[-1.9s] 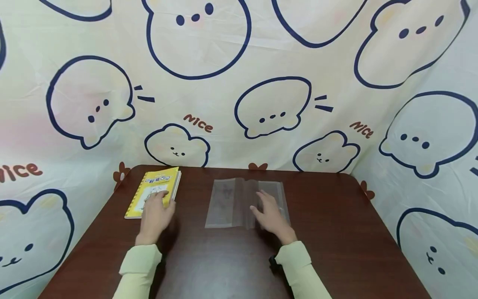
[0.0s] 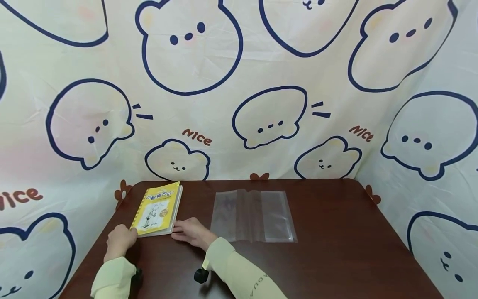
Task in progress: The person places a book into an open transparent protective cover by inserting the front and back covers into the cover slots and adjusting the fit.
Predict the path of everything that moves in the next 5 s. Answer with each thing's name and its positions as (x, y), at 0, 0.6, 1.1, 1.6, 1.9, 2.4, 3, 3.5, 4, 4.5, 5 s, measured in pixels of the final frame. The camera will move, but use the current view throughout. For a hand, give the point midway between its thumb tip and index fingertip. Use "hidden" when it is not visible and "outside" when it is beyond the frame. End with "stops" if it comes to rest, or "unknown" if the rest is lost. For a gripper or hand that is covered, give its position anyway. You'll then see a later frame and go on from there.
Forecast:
yellow paperback book: (158, 209) (163, 210) (163, 212) (180, 205) (199, 201) (229, 202) (259, 205) (270, 207) (274, 211) stops
left hand: (126, 235) (132, 236) (144, 225) (162, 216) (180, 211) (211, 213) (237, 215) (249, 217) (254, 223) (249, 225) (255, 230)
right hand: (168, 223) (170, 227) (171, 227) (187, 221) (208, 206) (240, 206) (271, 210) (283, 212) (288, 215) (285, 217) (284, 217)

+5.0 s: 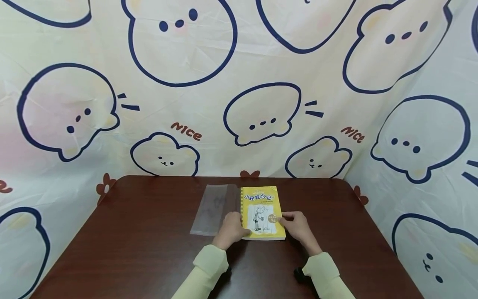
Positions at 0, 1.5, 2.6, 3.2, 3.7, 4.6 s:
left hand: (244, 229) (222, 216) (213, 225) (215, 222) stops
right hand: (274, 216) (273, 217) (274, 216) (275, 208) (275, 200) (259, 187)

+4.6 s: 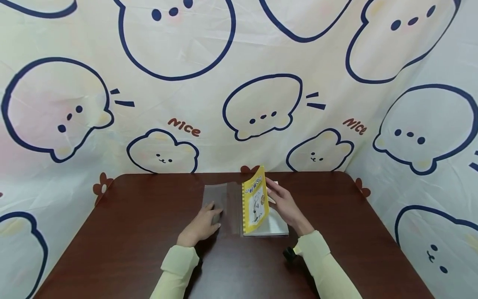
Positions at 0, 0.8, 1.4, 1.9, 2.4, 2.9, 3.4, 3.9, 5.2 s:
right hand: (261, 183) (236, 181) (225, 190) (223, 197) (226, 203) (226, 208) (225, 206) stops

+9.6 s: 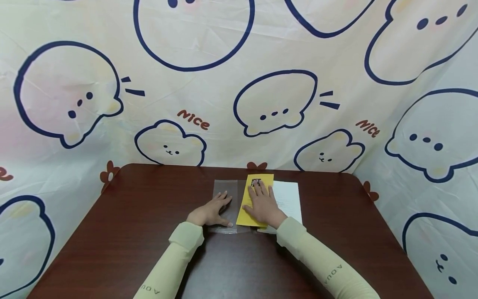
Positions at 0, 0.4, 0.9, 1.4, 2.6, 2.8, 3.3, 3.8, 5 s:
right hand: (241, 196) (244, 192) (246, 189) (247, 186) unknown

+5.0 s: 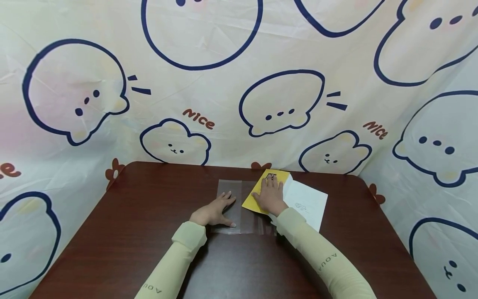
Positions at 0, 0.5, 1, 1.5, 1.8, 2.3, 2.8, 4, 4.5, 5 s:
yellow paperback book: hidden (285, 202) (277, 205) (274, 207) (275, 208) (275, 210) hidden (268, 208) stops

